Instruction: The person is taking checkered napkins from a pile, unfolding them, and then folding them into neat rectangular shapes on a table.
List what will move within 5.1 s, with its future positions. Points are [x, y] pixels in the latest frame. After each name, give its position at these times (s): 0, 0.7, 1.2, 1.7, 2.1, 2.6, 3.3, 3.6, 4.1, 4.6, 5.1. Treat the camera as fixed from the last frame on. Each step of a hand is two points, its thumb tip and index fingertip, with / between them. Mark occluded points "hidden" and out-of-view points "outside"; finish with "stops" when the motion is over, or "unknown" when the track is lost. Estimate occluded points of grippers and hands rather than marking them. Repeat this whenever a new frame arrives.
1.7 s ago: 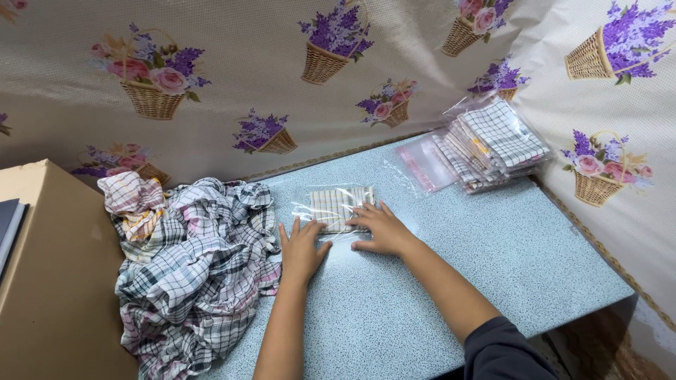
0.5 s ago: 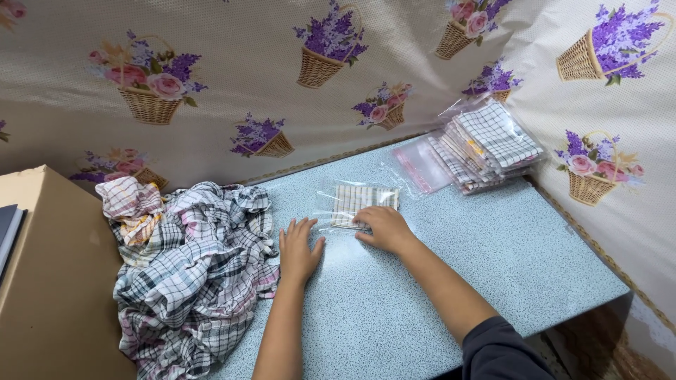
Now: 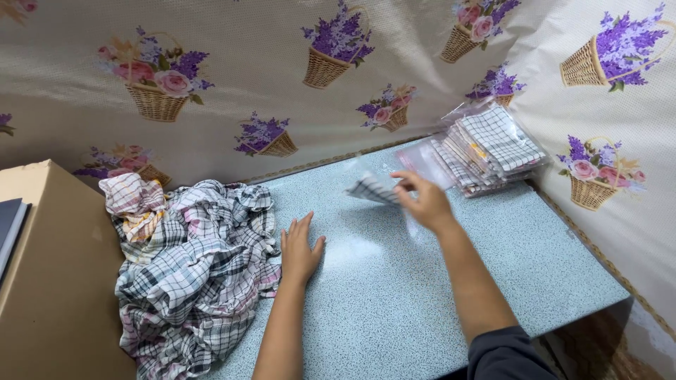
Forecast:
folded beige checkered napkin in clear plastic bag: [380, 191] [482, 226] [520, 246] [546, 233] stops
white checkered napkin with yellow and maroon stripes: [135, 205] [135, 205] [135, 205] [135, 205] [135, 205] [135, 205] [135, 205] [135, 205] [135, 205] [128, 196] [300, 234]
left hand: [322, 238]/[312, 214] [325, 239]/[313, 214] [324, 239]/[313, 215] [324, 240]/[314, 218] [324, 240]/[314, 219] [282, 224]/[269, 206] [261, 231]/[241, 217] [254, 230]/[234, 224] [190, 229]/[170, 216] [137, 222]/[125, 209] [285, 204]/[272, 173]
right hand: [397, 191]/[391, 177] [475, 192]/[475, 192] [502, 203]/[510, 225] [484, 198]/[493, 204] [355, 221]/[356, 212] [278, 230]/[270, 221] [233, 224]/[228, 216] [170, 260]/[160, 259] [243, 234]/[244, 204] [254, 235]/[256, 206] [333, 173]/[320, 166]

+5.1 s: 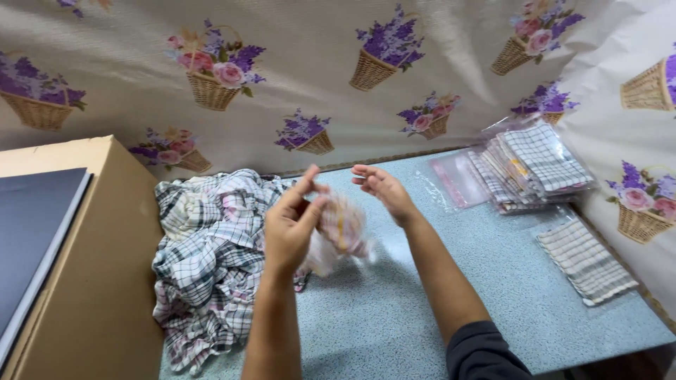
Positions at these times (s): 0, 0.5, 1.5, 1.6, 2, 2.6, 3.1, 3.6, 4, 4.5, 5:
white checkered napkin with yellow and maroon stripes: [336, 232] [359, 270] [358, 221] [362, 219] [324, 246] [355, 268] [355, 259] [341, 240] [336, 260] [347, 273] [332, 254]
left hand: [325, 202]/[315, 170] [370, 226]/[358, 193] [279, 222]/[279, 219] [275, 221]/[272, 215] [270, 233]/[269, 222] [352, 243]/[352, 236] [351, 234]/[350, 233] [309, 220]/[309, 218] [302, 220]/[308, 218] [341, 222]/[342, 219] [309, 212]/[311, 210]
right hand: [370, 176]/[356, 167] [356, 234]/[350, 229] [446, 178]/[437, 162] [455, 169]/[443, 161] [478, 191]/[466, 193] [366, 243]/[350, 235] [364, 221]/[365, 215] [392, 204]/[382, 205] [381, 213]/[373, 223] [342, 248]/[343, 247] [351, 234]/[342, 231]

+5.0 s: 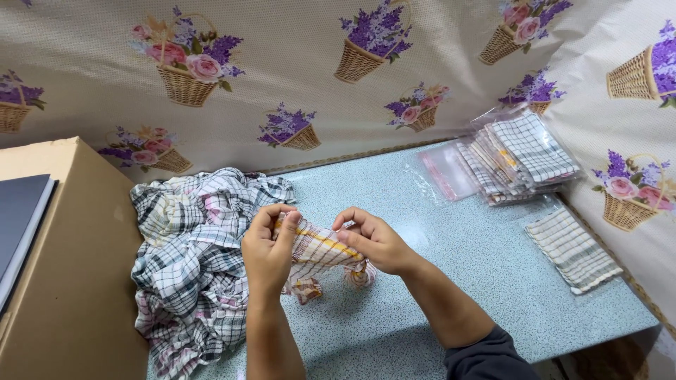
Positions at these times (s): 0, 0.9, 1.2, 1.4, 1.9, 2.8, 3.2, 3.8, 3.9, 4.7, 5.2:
white checkered napkin with yellow and maroon stripes: [320, 256] [313, 257] [312, 256] [316, 251] [309, 248] [309, 240] [349, 225] [351, 236] [354, 233] [364, 208] [367, 219]
left hand: [294, 214]/[296, 212] [266, 210]/[266, 208] [248, 208]/[247, 207] [249, 213]/[249, 213] [214, 238]/[211, 239] [191, 233]/[189, 237] [231, 213]/[223, 216] [243, 211]/[242, 209] [258, 201]/[258, 198] [299, 251]/[296, 250] [332, 214]/[332, 204]
right hand: [339, 235]/[330, 232] [355, 278]/[359, 268] [369, 269]/[368, 263] [377, 251]/[374, 246] [397, 219]/[389, 219] [431, 188]/[418, 189] [472, 171]/[462, 164] [462, 171]/[452, 163] [442, 162]/[433, 157] [435, 204]/[437, 211] [396, 195]/[388, 195]

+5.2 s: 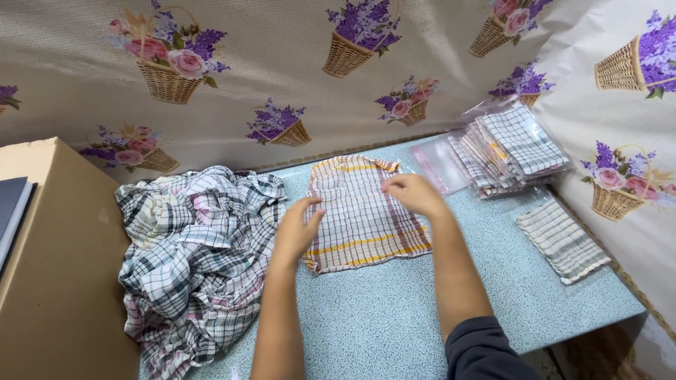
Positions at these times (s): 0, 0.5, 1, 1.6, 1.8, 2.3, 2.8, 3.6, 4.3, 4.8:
white checkered napkin with yellow and maroon stripes: [359, 214] [360, 210] [353, 210] [358, 226] [360, 243] [361, 249] [356, 247] [363, 243] stops
left hand: [323, 211]/[324, 201] [329, 221]/[326, 205] [331, 221]/[316, 203] [315, 205]/[308, 196] [317, 207]/[305, 196] [323, 215]/[316, 207] [287, 217]/[288, 199] [367, 235]/[341, 207] [367, 239]/[340, 206] [364, 241]/[339, 210]
right hand: [388, 190]/[380, 190] [330, 219]/[329, 200] [355, 194]/[367, 176] [357, 216]/[365, 190] [357, 234]/[363, 203] [356, 236]/[362, 206] [360, 235]/[366, 206] [367, 215]/[369, 195] [376, 178]/[377, 162] [377, 179]/[376, 178]

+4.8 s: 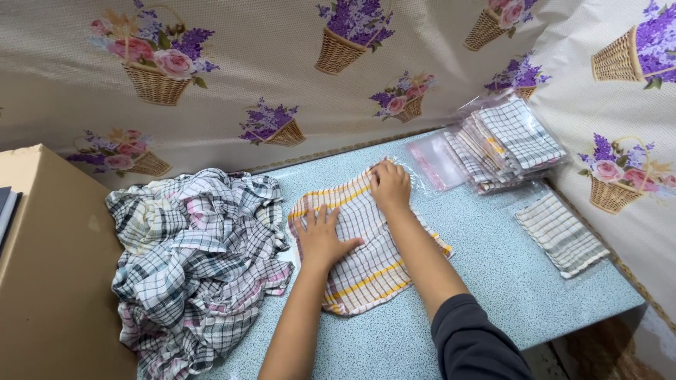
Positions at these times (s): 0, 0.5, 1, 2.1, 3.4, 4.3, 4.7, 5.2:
white checkered napkin with yellow and maroon stripes: [360, 239] [367, 260] [368, 263] [360, 250] [358, 240] [360, 178] [367, 215] [340, 211]
left hand: [363, 239]/[337, 209] [322, 222]/[317, 220] [315, 221]/[314, 219] [296, 219]/[288, 212] [272, 199]/[267, 192] [257, 211]/[246, 207] [259, 237]/[249, 232] [264, 197]/[266, 196]
right hand: [375, 176]/[374, 175] [374, 193]/[375, 180] [389, 190]/[389, 187] [418, 169]/[417, 165] [426, 165]/[430, 152] [486, 151]/[481, 151] [530, 180]/[524, 172] [433, 154]/[427, 154]

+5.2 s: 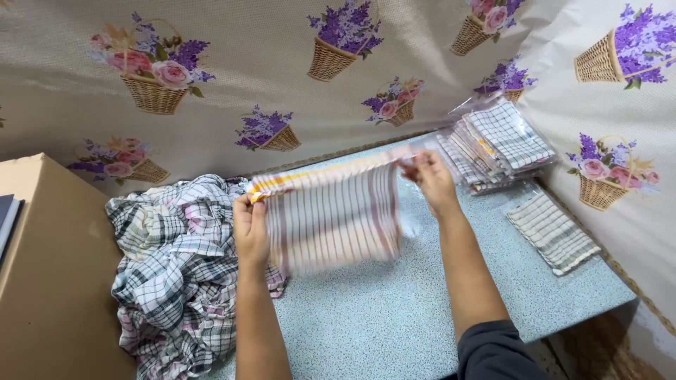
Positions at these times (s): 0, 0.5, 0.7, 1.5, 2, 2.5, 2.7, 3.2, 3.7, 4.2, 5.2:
white checkered napkin with yellow and maroon stripes: [332, 214] [349, 208] [354, 222] [352, 222] [354, 224] [354, 223] [354, 223] [352, 220] [349, 220] [347, 220] [351, 225]
left hand: [257, 202]/[259, 201] [297, 262]/[295, 260] [301, 267]/[296, 260] [326, 244]/[321, 239] [320, 250]/[313, 226] [322, 273]/[312, 227] [337, 262]/[321, 224] [376, 252]/[362, 225] [353, 233]/[326, 215] [337, 230]/[310, 212] [414, 290]/[424, 261]
right hand: [422, 157]/[416, 158] [431, 205]/[432, 207] [427, 206]/[430, 209] [388, 214]/[380, 208] [388, 215]/[385, 209] [394, 202]/[399, 184] [393, 200]/[398, 184] [378, 202]/[384, 184] [357, 206]/[375, 185] [352, 212]/[372, 184] [371, 171]/[361, 177]

